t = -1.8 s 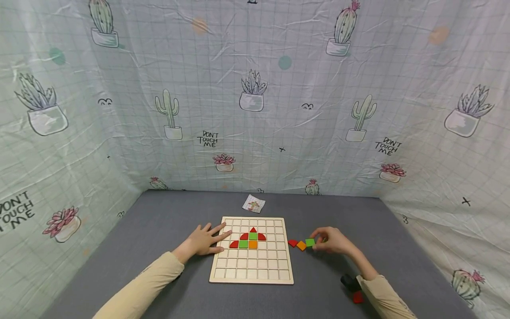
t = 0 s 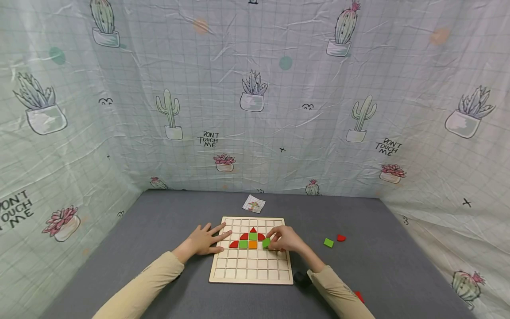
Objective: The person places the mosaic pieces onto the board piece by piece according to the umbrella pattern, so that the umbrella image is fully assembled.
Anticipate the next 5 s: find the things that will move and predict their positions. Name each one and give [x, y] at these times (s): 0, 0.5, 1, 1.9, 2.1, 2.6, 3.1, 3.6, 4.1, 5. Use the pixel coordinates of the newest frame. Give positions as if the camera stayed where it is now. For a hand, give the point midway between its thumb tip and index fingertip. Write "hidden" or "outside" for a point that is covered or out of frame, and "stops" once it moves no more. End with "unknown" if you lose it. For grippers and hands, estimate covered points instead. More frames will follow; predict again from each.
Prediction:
right hand: [265, 244] [262, 245] [261, 245] [264, 244] [267, 244] [281, 247] [306, 249] [326, 248] [339, 245] [339, 238]

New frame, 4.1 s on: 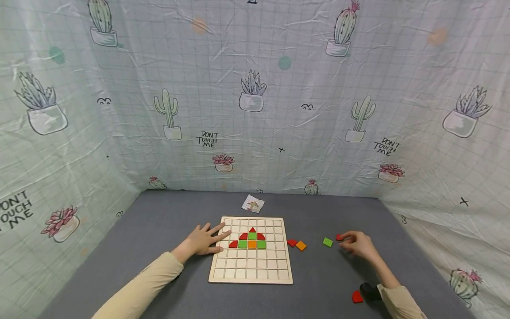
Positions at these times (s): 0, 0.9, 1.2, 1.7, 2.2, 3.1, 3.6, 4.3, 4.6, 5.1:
red quarter-circle tile: [339, 237] [338, 235] [338, 234] [338, 235] [338, 234] [326, 233] [313, 234] [289, 237] [282, 239] [275, 243]
right hand: [338, 244] [338, 237] [337, 237] [339, 238] [339, 239] [325, 236] [312, 237] [288, 239] [280, 242] [273, 244]

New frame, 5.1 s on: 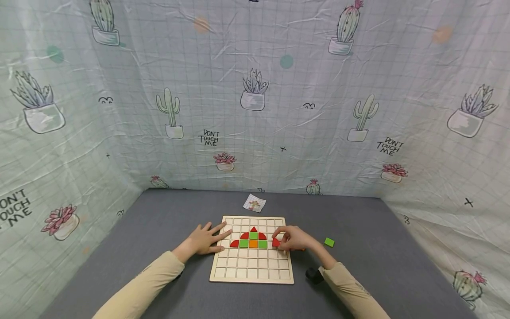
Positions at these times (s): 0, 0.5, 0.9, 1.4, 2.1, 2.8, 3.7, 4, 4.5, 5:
right hand: [274, 244] [270, 245] [270, 246] [269, 246] [275, 242] [297, 240] [320, 239] [323, 240] [328, 244] [331, 245]

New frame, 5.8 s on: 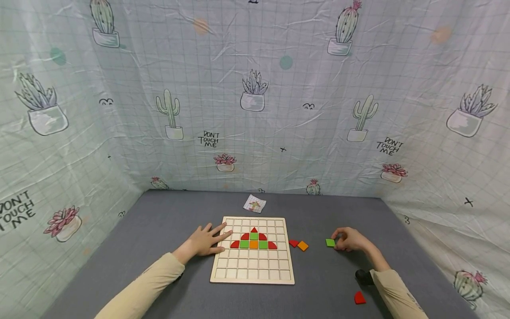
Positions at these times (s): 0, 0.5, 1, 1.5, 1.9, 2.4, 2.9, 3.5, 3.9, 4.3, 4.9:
green square tile: [330, 243] [325, 241] [316, 241] [301, 244] [288, 247] [272, 251] [260, 253] [253, 252] stops
right hand: [332, 245] [327, 243] [319, 243] [304, 246] [289, 250] [274, 253] [261, 255] [255, 254] [254, 254] [254, 254] [257, 251]

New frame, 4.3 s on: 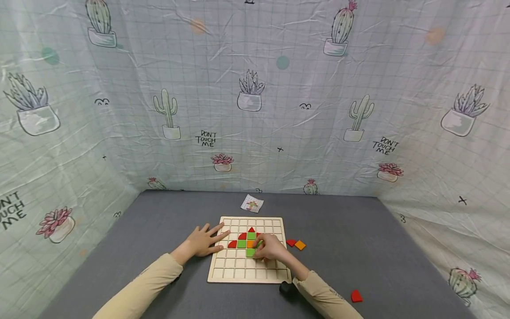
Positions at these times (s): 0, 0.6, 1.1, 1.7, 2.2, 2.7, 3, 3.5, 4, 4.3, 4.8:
orange square tile: [300, 245] [300, 245] [300, 245] [300, 245] [300, 245] [300, 246] [302, 246] [302, 246] [298, 248] [295, 251] [284, 254]
right hand: [252, 254] [255, 251] [267, 249] [291, 244] [301, 245] [303, 247] [304, 248] [305, 249] [301, 250] [297, 252] [285, 256]

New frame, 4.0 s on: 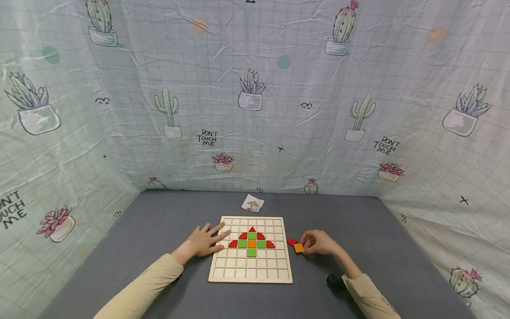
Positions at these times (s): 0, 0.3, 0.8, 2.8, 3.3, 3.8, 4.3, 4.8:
orange square tile: [299, 248] [295, 251] [284, 254] [251, 261] stops
right hand: [302, 250] [298, 251] [285, 256] [253, 264] [253, 264] [256, 262] [274, 258] [309, 258]

